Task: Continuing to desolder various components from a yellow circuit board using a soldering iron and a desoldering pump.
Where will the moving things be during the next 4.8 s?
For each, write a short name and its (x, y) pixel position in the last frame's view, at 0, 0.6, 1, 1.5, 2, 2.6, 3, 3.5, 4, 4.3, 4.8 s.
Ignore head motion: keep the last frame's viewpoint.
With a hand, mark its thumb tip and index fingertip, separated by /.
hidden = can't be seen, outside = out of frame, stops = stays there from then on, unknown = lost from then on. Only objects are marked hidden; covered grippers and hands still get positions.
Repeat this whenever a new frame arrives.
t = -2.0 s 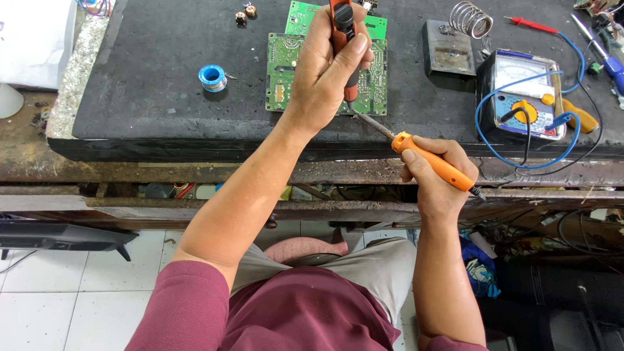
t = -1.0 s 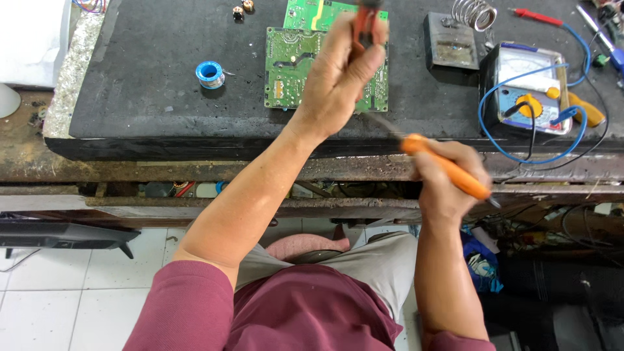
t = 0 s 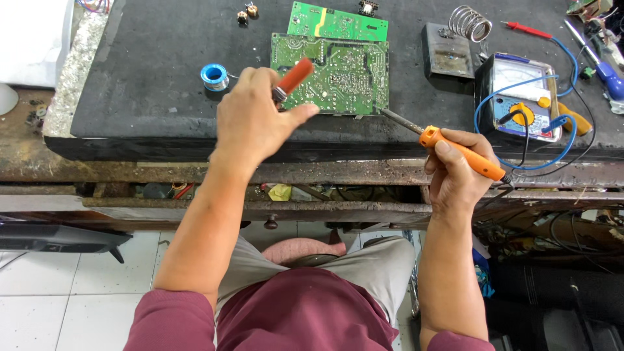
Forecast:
orange soldering iron: (448, 147) (442, 141) (442, 141) (440, 143) (440, 141) (437, 144) (442, 123) (448, 109) (448, 112) (442, 123) (443, 133)
left hand: (313, 108)/(277, 86) (303, 113)/(266, 79) (303, 112)/(267, 77) (302, 112)/(267, 77) (307, 112)/(271, 88) (307, 113)/(271, 89) (306, 112)/(270, 80) (307, 113)/(270, 84) (307, 112)/(269, 84) (307, 113)/(269, 90) (307, 113)/(271, 91)
right hand: (438, 144)/(446, 135) (432, 139)/(441, 128) (432, 138)/(440, 128) (428, 141)/(439, 131) (432, 141)/(438, 131) (424, 145)/(433, 132) (426, 125)/(430, 112) (436, 116)/(436, 99) (432, 114)/(436, 102) (425, 126)/(432, 111) (428, 132)/(433, 121)

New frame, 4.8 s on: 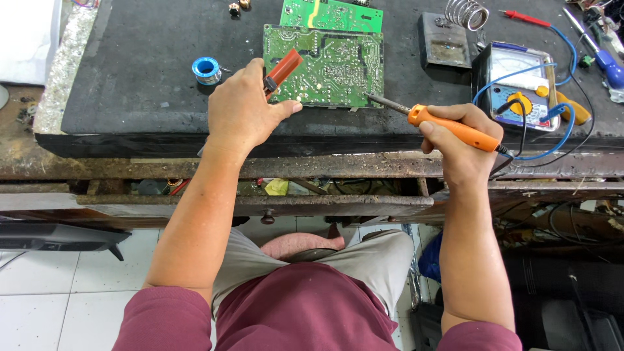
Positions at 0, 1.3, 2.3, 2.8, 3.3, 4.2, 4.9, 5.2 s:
red and black desoldering pump: (264, 91) (197, 67) (330, 85) (340, 89) (344, 92) (210, 46) (343, 28) (356, 19)
blue solder wire spool: (206, 71) (210, 70) (343, 72) (354, 79) (354, 82) hidden (208, 77) (208, 77)
left hand: (301, 107)/(264, 84) (235, 80)/(196, 50) (342, 96)/(343, 58) (353, 101)/(354, 67) (353, 105)/(354, 74) (246, 34)/(216, 46) (363, 25)/(365, 12) (375, 11)/outside

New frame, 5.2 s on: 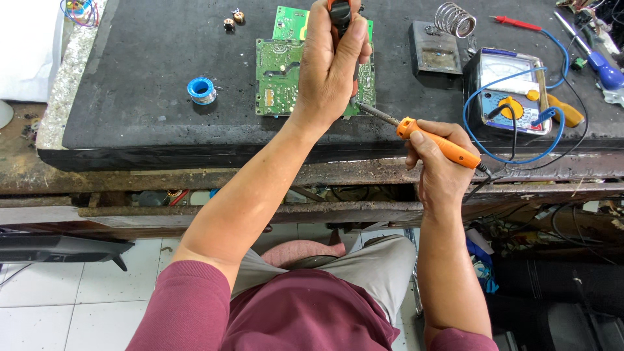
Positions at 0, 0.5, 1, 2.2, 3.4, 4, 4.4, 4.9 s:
orange soldering iron: (424, 137) (424, 140) (474, 154) (425, 145) (424, 140) stops
red and black desoldering pump: (340, 33) (346, 34) (358, 58) (298, 103) (303, 106) stops
left hand: (358, 25)/(360, 7) (364, 23)/(367, 11) (378, 89)/(379, 78) (320, 119)/(298, 91) (321, 119)/(299, 99) (321, 117)/(299, 97) (322, 117)/(300, 98) (324, 117)/(299, 102)
right hand: (416, 131)/(419, 128) (415, 136)/(420, 130) (473, 147)/(476, 143) (417, 139)/(424, 129) (405, 147)/(417, 128) (404, 145)/(414, 126) (403, 147)/(414, 129) (408, 145)/(414, 126)

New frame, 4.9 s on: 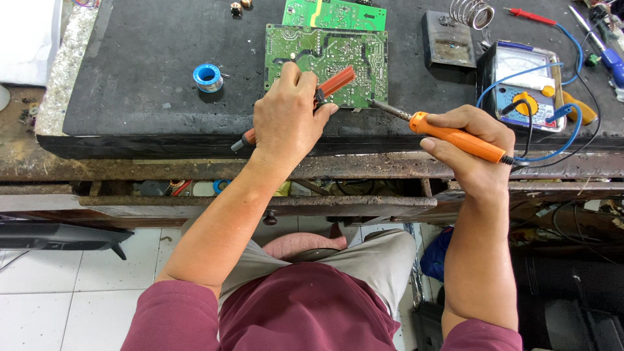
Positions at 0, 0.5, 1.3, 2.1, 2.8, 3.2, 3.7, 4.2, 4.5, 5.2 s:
orange soldering iron: (441, 133) (438, 137) (444, 125) (450, 125) (448, 127) (450, 124) (446, 128) (425, 154) (432, 148) (434, 146)
right hand: (423, 141)/(430, 120) (423, 147)/(431, 123) (424, 138)/(429, 115) (443, 122)/(444, 118) (436, 127)/(437, 119) (437, 117)/(439, 116) (433, 121)/(436, 121) (415, 143)/(424, 138) (424, 140)/(429, 135) (425, 140)/(432, 132)

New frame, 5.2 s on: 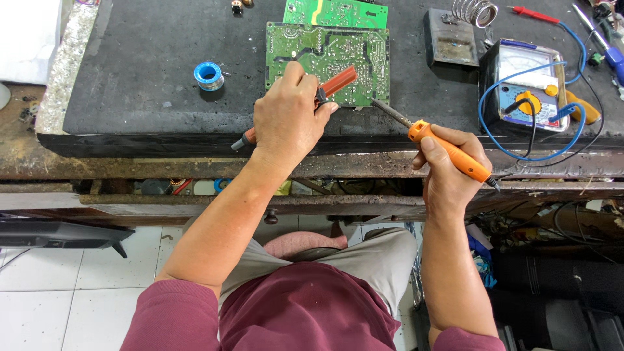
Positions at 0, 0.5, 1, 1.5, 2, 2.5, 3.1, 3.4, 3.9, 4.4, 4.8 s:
orange soldering iron: (436, 145) (436, 143) (436, 142) (439, 135) (437, 136) (437, 139) (536, 172) (491, 168) (492, 159) (598, 138) (486, 167)
red and black desoldering pump: (315, 98) (315, 98) (312, 100) (355, 38) (356, 30) (364, 32) (378, 78) (304, 94) (242, 47) (259, 46) (262, 80)
left hand: (335, 108)/(311, 97) (334, 107)/(311, 93) (322, 112)/(316, 89) (370, 40)/(372, 24) (368, 19)/(369, 14) (375, 23)/(372, 25) (388, 107)/(372, 104) (299, 104)/(313, 118) (250, 57)/(237, 19) (266, 55)/(249, 30) (326, 198)/(308, 195)
right hand: (427, 139)/(434, 131) (425, 141)/(433, 131) (420, 143)/(436, 126) (423, 137)/(432, 120) (421, 136)/(430, 123) (420, 140)/(429, 125) (534, 167)/(538, 161) (486, 165)/(493, 156) (476, 164)/(496, 146) (570, 149)/(593, 134) (462, 181)/(481, 165)

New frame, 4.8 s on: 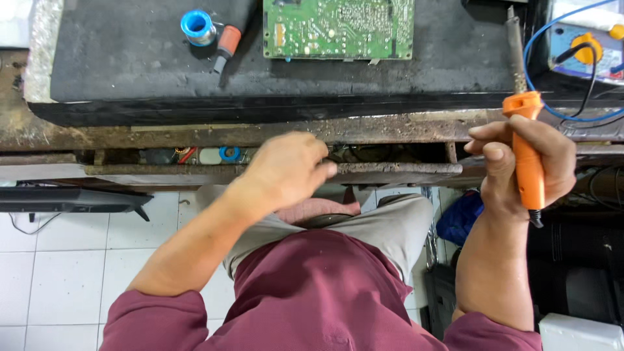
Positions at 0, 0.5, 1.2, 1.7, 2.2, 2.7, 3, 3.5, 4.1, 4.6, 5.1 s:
orange soldering iron: (527, 132) (542, 135) (406, 87) (382, 68) (371, 53) (368, 42) (370, 49) (373, 54) (378, 58) (387, 78) (396, 106)
worn wooden drawer: (268, 171) (279, 186) (279, 195) stops
dark-handled cutting pliers: hidden (371, 157) (363, 169) (359, 175) (364, 169) (390, 145) (388, 181) (403, 172) (416, 169) (429, 152) (415, 156)
left hand: (335, 166)/(316, 163) (344, 196)/(320, 199) (429, 120)/(427, 119) (394, 71)/(385, 87) (378, 74)/(379, 68) (378, 78)/(383, 70) (380, 81)/(385, 73) (386, 86)/(385, 78) (392, 83)/(387, 82) (400, 114)/(397, 111) (409, 141)/(409, 140)
right hand: (493, 149)/(520, 128) (522, 164)/(545, 130) (423, 113)/(422, 95) (386, 177)/(384, 173) (378, 178)/(374, 160) (407, 154)/(396, 154) (390, 183)/(411, 180) (403, 177)/(419, 159) (423, 159)/(435, 157) (439, 159)/(431, 146) (417, 167)/(422, 149)

